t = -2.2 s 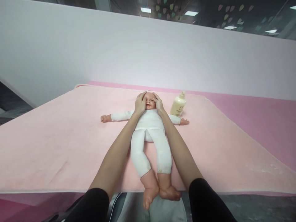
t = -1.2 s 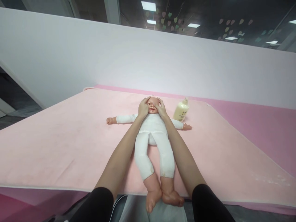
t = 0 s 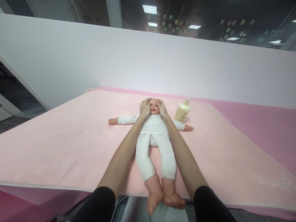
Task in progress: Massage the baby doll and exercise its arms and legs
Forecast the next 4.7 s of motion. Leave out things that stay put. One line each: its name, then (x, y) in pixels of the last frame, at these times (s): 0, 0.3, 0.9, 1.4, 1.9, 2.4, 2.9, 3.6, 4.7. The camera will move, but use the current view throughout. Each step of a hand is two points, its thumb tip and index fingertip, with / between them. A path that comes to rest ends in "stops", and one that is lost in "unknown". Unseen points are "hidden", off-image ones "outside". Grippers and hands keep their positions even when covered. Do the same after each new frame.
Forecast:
left hand: (149, 102)/(151, 99) (146, 104)/(151, 99) (153, 104)/(151, 100) (148, 103)/(150, 100) (149, 101)/(151, 100) (150, 102)/(151, 100) (147, 104)/(150, 100) (152, 108)/(148, 100) (153, 111)/(148, 101)
right hand: (157, 102)/(156, 99) (159, 105)/(157, 100) (155, 103)/(157, 99) (158, 103)/(157, 99) (159, 102)/(157, 99) (156, 103)/(157, 100) (158, 104)/(157, 99) (153, 107)/(158, 101) (154, 110)/(158, 102)

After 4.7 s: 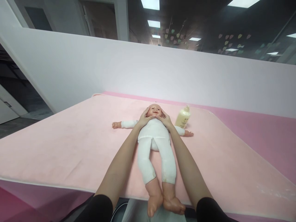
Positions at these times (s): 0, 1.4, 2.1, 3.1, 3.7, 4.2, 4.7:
left hand: (155, 116)/(150, 107) (148, 111)/(150, 108) (156, 116)/(149, 107) (153, 112)/(151, 108) (148, 110)/(150, 107) (154, 115)/(149, 108) (153, 113)/(149, 107)
right hand: (156, 116)/(160, 108) (162, 110)/(162, 107) (155, 116)/(161, 108) (158, 113)/(159, 108) (160, 111)/(159, 108) (155, 116)/(160, 109) (157, 114)/(159, 109)

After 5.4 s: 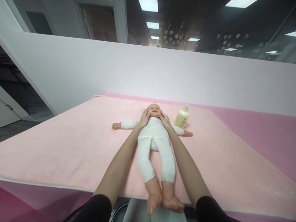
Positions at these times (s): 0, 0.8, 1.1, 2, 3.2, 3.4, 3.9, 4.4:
right hand: (158, 113)/(159, 109) (155, 115)/(158, 109) (156, 114)/(159, 109) (158, 113)/(158, 109) (163, 113)/(159, 115) (164, 114)/(160, 115) (201, 101)/(196, 98) (189, 104)/(185, 103)

